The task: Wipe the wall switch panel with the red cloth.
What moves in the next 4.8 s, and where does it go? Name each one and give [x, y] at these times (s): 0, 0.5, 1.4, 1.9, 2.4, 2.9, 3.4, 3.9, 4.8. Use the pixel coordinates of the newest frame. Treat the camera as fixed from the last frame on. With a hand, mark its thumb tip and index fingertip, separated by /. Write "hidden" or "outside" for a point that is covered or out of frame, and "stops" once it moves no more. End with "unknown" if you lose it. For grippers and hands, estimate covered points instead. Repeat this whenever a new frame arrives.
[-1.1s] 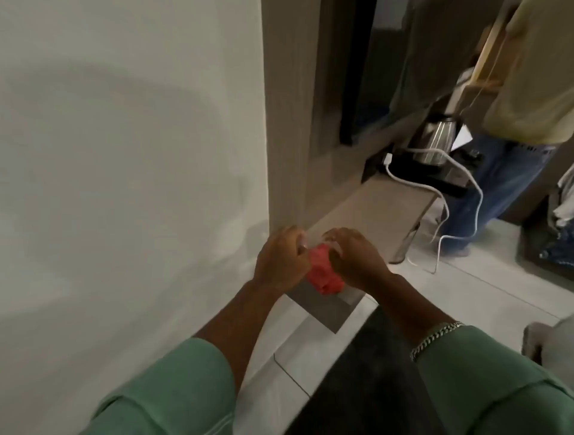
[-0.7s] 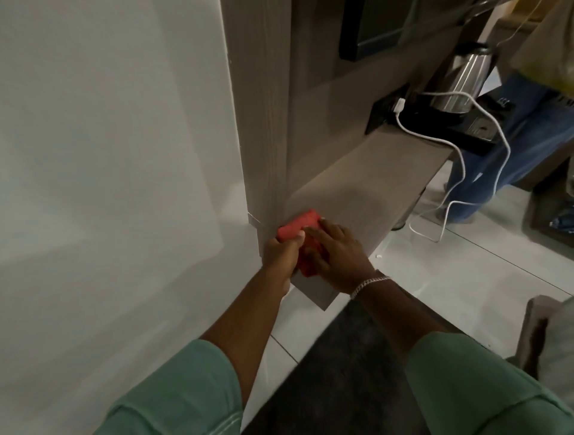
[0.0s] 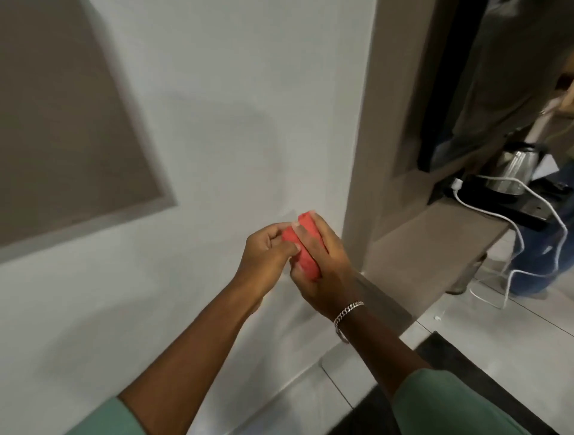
red cloth: [304, 245] outside outside outside outside outside outside outside outside
right hand: [284, 257]/[286, 218] outside outside outside outside outside outside outside outside

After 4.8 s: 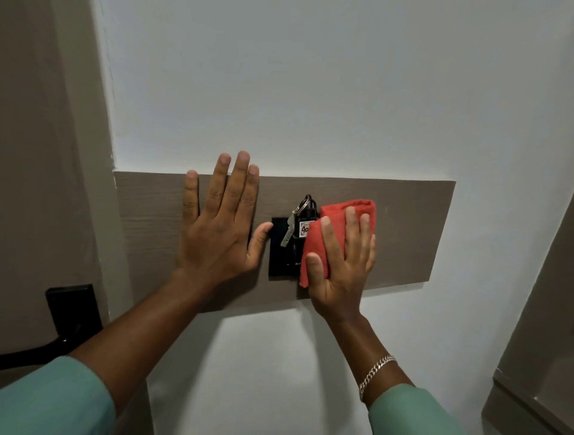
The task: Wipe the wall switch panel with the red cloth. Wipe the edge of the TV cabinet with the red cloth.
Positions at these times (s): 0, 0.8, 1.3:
red cloth: [335, 238] [399, 259] [562, 372]
left hand: [265, 217]/[246, 163] [355, 290]/[359, 281] [544, 343]/outside
right hand: [315, 242]/[329, 210] [390, 261]/[403, 227] [561, 362]/[545, 341]

